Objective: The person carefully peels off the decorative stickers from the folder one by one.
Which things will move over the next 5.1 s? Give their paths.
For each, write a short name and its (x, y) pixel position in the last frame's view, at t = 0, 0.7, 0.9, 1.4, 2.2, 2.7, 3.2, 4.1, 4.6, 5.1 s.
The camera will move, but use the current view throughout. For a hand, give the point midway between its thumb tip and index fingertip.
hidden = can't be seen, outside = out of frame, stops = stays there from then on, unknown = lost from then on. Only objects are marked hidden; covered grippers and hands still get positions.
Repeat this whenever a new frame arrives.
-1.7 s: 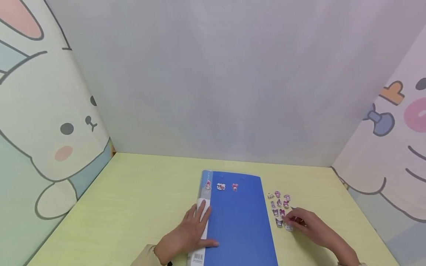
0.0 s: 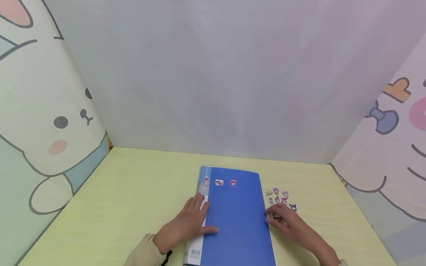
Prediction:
left hand: (213, 220) (206, 193) (206, 188) (205, 185) (207, 181) (205, 179) (206, 179) (205, 182) stops
right hand: (268, 221) (255, 232) (253, 235) (251, 238) stops

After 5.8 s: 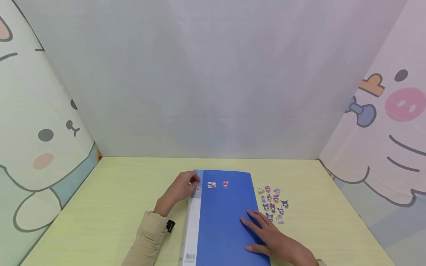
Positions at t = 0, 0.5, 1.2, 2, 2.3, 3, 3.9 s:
white and red cartoon sticker: (197, 186) (190, 187) (183, 190) hidden hidden (181, 188) (181, 188)
left hand: (198, 186) (190, 185) (181, 189) (187, 185) (194, 182) (209, 187) (210, 188)

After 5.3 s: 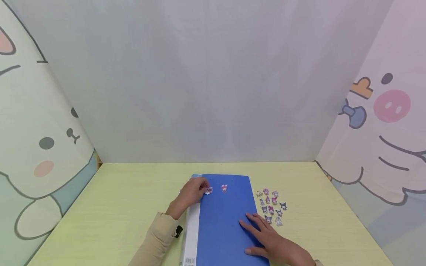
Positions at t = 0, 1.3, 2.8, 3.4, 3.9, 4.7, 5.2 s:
wide white and purple cartoon sticker: (208, 191) (186, 193) (171, 200) (170, 200) hidden hidden hidden
left hand: (207, 191) (185, 192) (170, 202) (170, 202) (176, 196) (193, 191) (201, 190)

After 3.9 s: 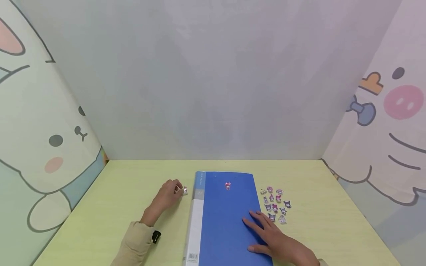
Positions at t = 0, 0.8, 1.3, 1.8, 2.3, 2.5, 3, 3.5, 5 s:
left hand: (180, 193) (197, 189) (205, 188) (214, 188) (221, 189) (223, 189) (228, 188) stops

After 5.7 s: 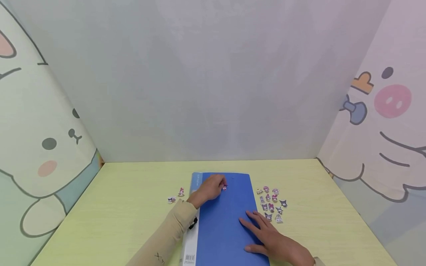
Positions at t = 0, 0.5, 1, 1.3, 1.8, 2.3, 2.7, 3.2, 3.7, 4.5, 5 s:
small pink cartoon sticker: (224, 188) (224, 188) (222, 190) (221, 191) (219, 193) (214, 194) (209, 195) (202, 196) (195, 197) (183, 196) (179, 201)
left hand: (224, 188) (224, 187) (222, 189) (221, 190) (218, 191) (215, 193) (209, 194) (203, 194) (196, 195) (184, 195) (180, 200)

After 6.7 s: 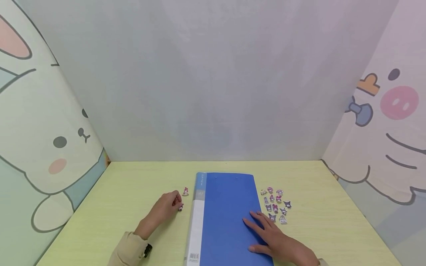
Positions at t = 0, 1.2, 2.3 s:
left hand: (179, 207) (182, 208) (199, 218)

